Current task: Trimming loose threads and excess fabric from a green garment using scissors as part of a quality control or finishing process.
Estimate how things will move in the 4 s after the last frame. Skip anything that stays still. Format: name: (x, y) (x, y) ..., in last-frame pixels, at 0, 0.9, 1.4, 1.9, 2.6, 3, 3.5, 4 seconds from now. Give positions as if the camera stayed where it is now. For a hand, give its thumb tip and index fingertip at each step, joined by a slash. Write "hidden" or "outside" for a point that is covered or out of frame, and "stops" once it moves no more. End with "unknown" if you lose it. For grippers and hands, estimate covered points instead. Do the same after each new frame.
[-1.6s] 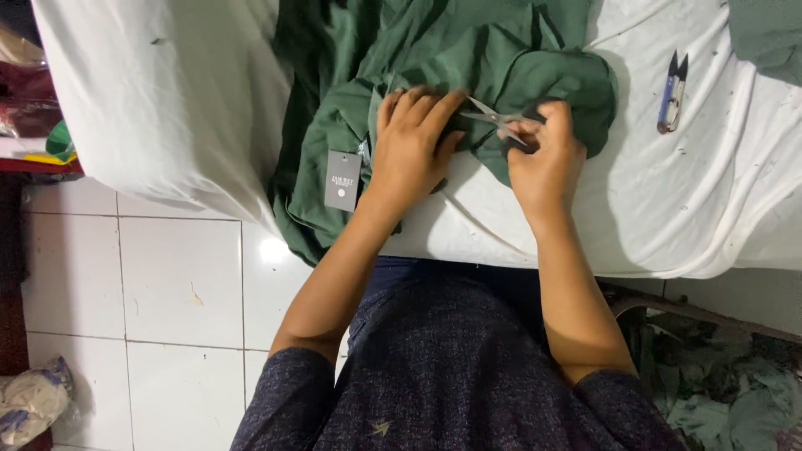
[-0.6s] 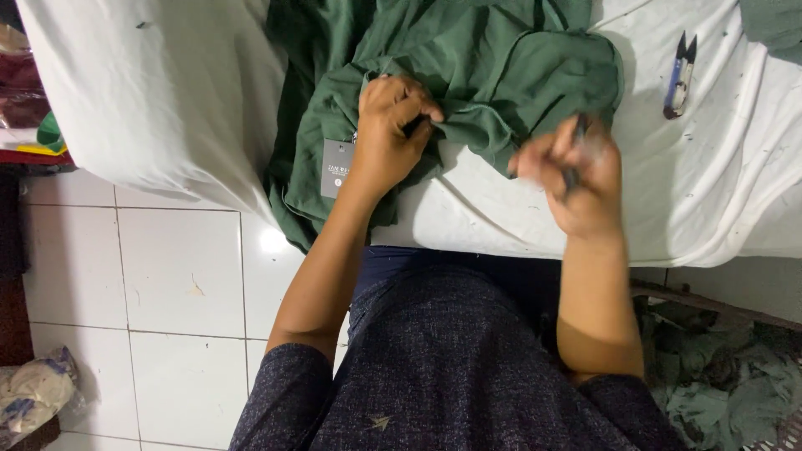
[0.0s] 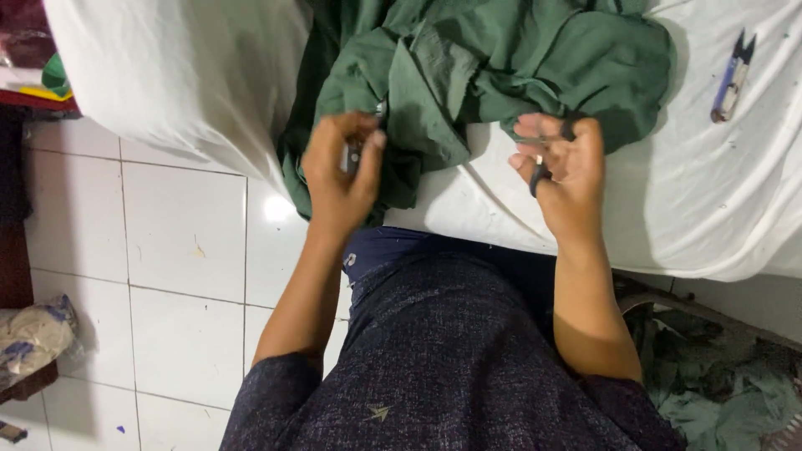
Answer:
green garment: (464, 63) (458, 93) (458, 88) (454, 80) (460, 81) (460, 72) (459, 69) (467, 70)
black-handled scissors: (546, 150) (515, 198) (486, 277) (433, 153) (460, 189) (456, 225) (456, 124) (503, 192)
left hand: (386, 131)/(374, 119) (375, 159)/(389, 158) (400, 168)/(390, 134) (397, 166)/(386, 134) (394, 164)/(386, 138) (389, 165)/(384, 144) (411, 144)/(388, 101) (448, 131)/(416, 58)
right hand: (505, 154)/(547, 129) (495, 204)/(504, 189) (503, 276)/(492, 255) (421, 155)/(438, 144) (430, 192)/(451, 182) (446, 242)/(451, 225) (458, 116)/(460, 116) (473, 203)/(491, 185)

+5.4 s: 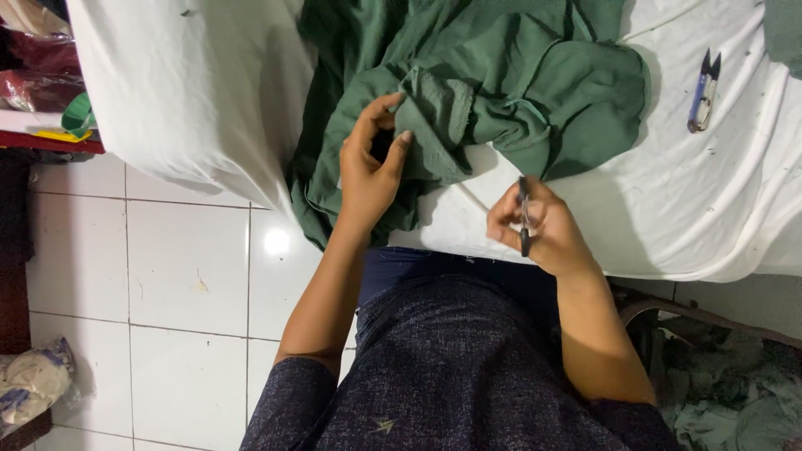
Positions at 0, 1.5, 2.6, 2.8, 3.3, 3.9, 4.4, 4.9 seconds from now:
black-handled scissors: (524, 218) (608, 120) (594, 131) (597, 160) (543, 176) (531, 178) (565, 214) (530, 180)
left hand: (404, 131)/(396, 95) (367, 125)/(368, 115) (471, 150)/(476, 150) (446, 153)/(457, 134) (443, 153)/(437, 116) (433, 148)/(419, 114) (432, 141)/(419, 120) (440, 150)/(441, 128)
right hand: (486, 233)/(509, 207) (540, 124)/(575, 116) (537, 145)/(561, 108) (535, 168)/(584, 112) (518, 179)/(560, 161) (503, 172)/(537, 162) (532, 227)/(569, 196) (497, 171)/(536, 161)

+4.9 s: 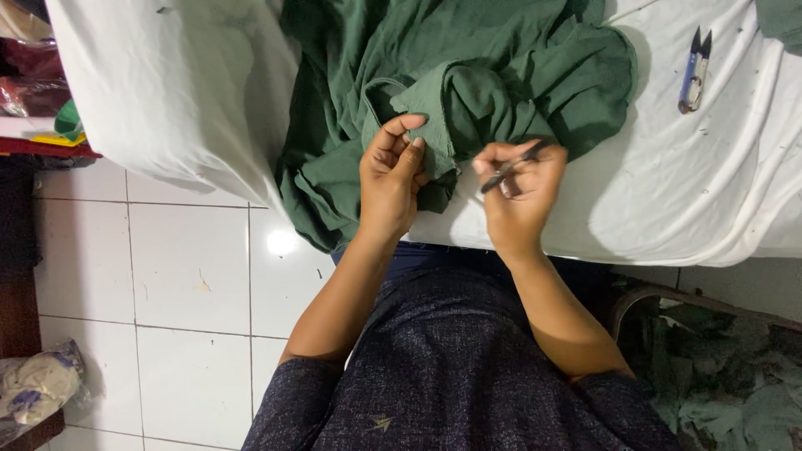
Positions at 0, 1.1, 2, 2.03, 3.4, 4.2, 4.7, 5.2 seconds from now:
green garment: (445, 75) (448, 77) (444, 85) (444, 86) (432, 73) (445, 71) (442, 82) (442, 97)
black-handled scissors: (511, 167) (463, 157) (464, 156) (455, 154) (509, 40) (536, 141) (519, 173) (539, 140)
left hand: (422, 140)/(422, 118) (402, 129)/(389, 85) (402, 156)/(388, 135) (401, 155)/(388, 135) (354, 152)/(354, 109) (303, 129)/(302, 112) (395, 172)/(393, 148) (391, 215)/(386, 215)
right hand: (478, 159)/(516, 147) (450, 165)/(479, 149) (437, 166)/(482, 136) (436, 162)/(476, 136) (522, 77)/(525, 29) (538, 153)/(559, 116) (507, 175)/(519, 146) (522, 141)/(552, 121)

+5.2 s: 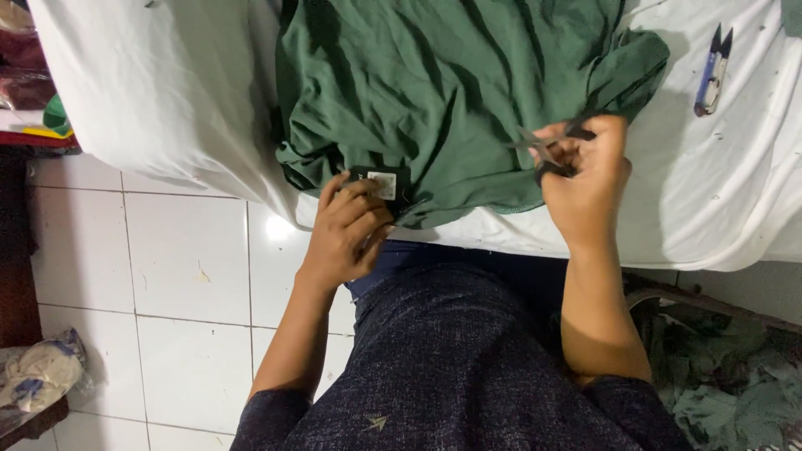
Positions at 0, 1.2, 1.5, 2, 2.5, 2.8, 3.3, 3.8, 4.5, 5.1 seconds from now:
green garment: (451, 100) (441, 99) (441, 99) (442, 109) (442, 114) (439, 118) stops
black-handled scissors: (551, 145) (515, 255) (597, 131) (562, 156) (498, 233) (507, 211) (560, 201) (563, 176) (513, 196) (485, 210)
left hand: (397, 223)/(390, 222) (304, 161)/(316, 162) (266, 151)/(269, 153) (458, 199)/(460, 194) (435, 194)/(440, 196) (450, 212)/(444, 182) (457, 210)/(443, 180) (453, 195)/(456, 174) (444, 183)/(460, 168) (434, 184)/(452, 177)
right hand: (533, 146)/(566, 127) (503, 251)/(510, 226) (557, 135)/(611, 121) (529, 162)/(569, 139) (492, 254)/(499, 220) (490, 226)/(510, 197) (500, 206)/(549, 184) (521, 180)/(573, 139) (489, 217)/(508, 203) (481, 240)/(501, 221)

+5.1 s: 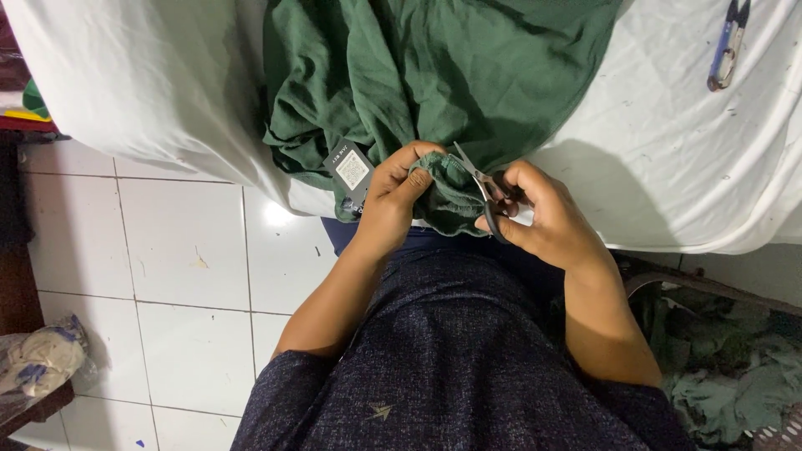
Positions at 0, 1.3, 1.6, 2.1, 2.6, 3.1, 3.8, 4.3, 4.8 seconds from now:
black-handled scissors: (482, 190) (487, 166) (485, 186) (475, 192) (494, 204) (483, 207) (518, 174) (507, 168) (481, 194)
left hand: (428, 163)/(447, 155) (434, 157)/(427, 136) (436, 158)/(446, 162) (447, 169)/(455, 176) (446, 170)/(461, 191) (449, 176)/(452, 203) (439, 159)/(451, 132) (447, 161)/(445, 152) (459, 161)/(455, 142)
right hand: (478, 222)/(499, 202) (457, 189)/(467, 181) (479, 221)/(490, 196) (469, 214)/(485, 207) (489, 236)/(494, 219) (476, 234)/(484, 226) (484, 202)/(496, 184) (468, 181)/(497, 165) (458, 214)/(492, 199)

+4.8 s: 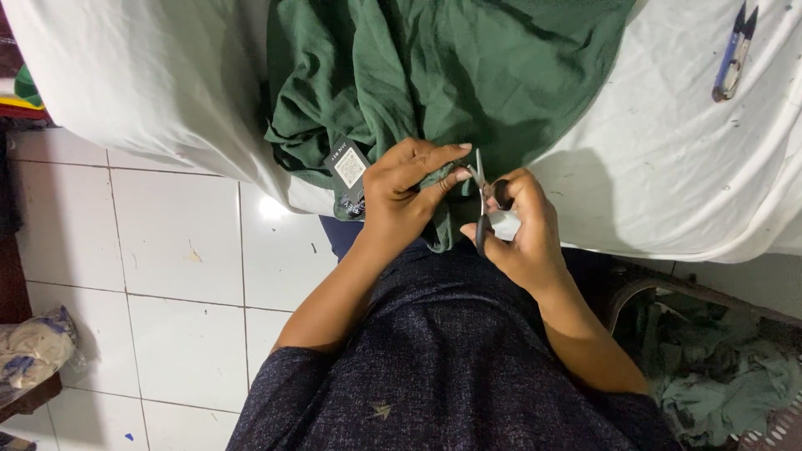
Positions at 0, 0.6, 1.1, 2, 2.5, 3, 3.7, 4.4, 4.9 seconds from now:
black-handled scissors: (485, 198) (474, 202) (477, 203) (523, 177) (577, 147) (603, 119) (629, 97) (522, 204) (604, 184)
left hand: (466, 165)/(463, 146) (460, 168)/(466, 145) (464, 171)/(466, 146) (427, 153)/(458, 140) (436, 164)/(443, 128) (431, 136)/(425, 113) (484, 193)/(474, 185) (454, 162)/(462, 171) (442, 157)/(452, 172)
right hand: (462, 218)/(496, 203) (476, 217)/(500, 214) (475, 217)/(500, 216) (480, 191)/(514, 182) (528, 159)/(562, 151) (550, 133)/(582, 132) (575, 104)/(596, 106) (471, 183)/(520, 184) (538, 154)/(596, 165)

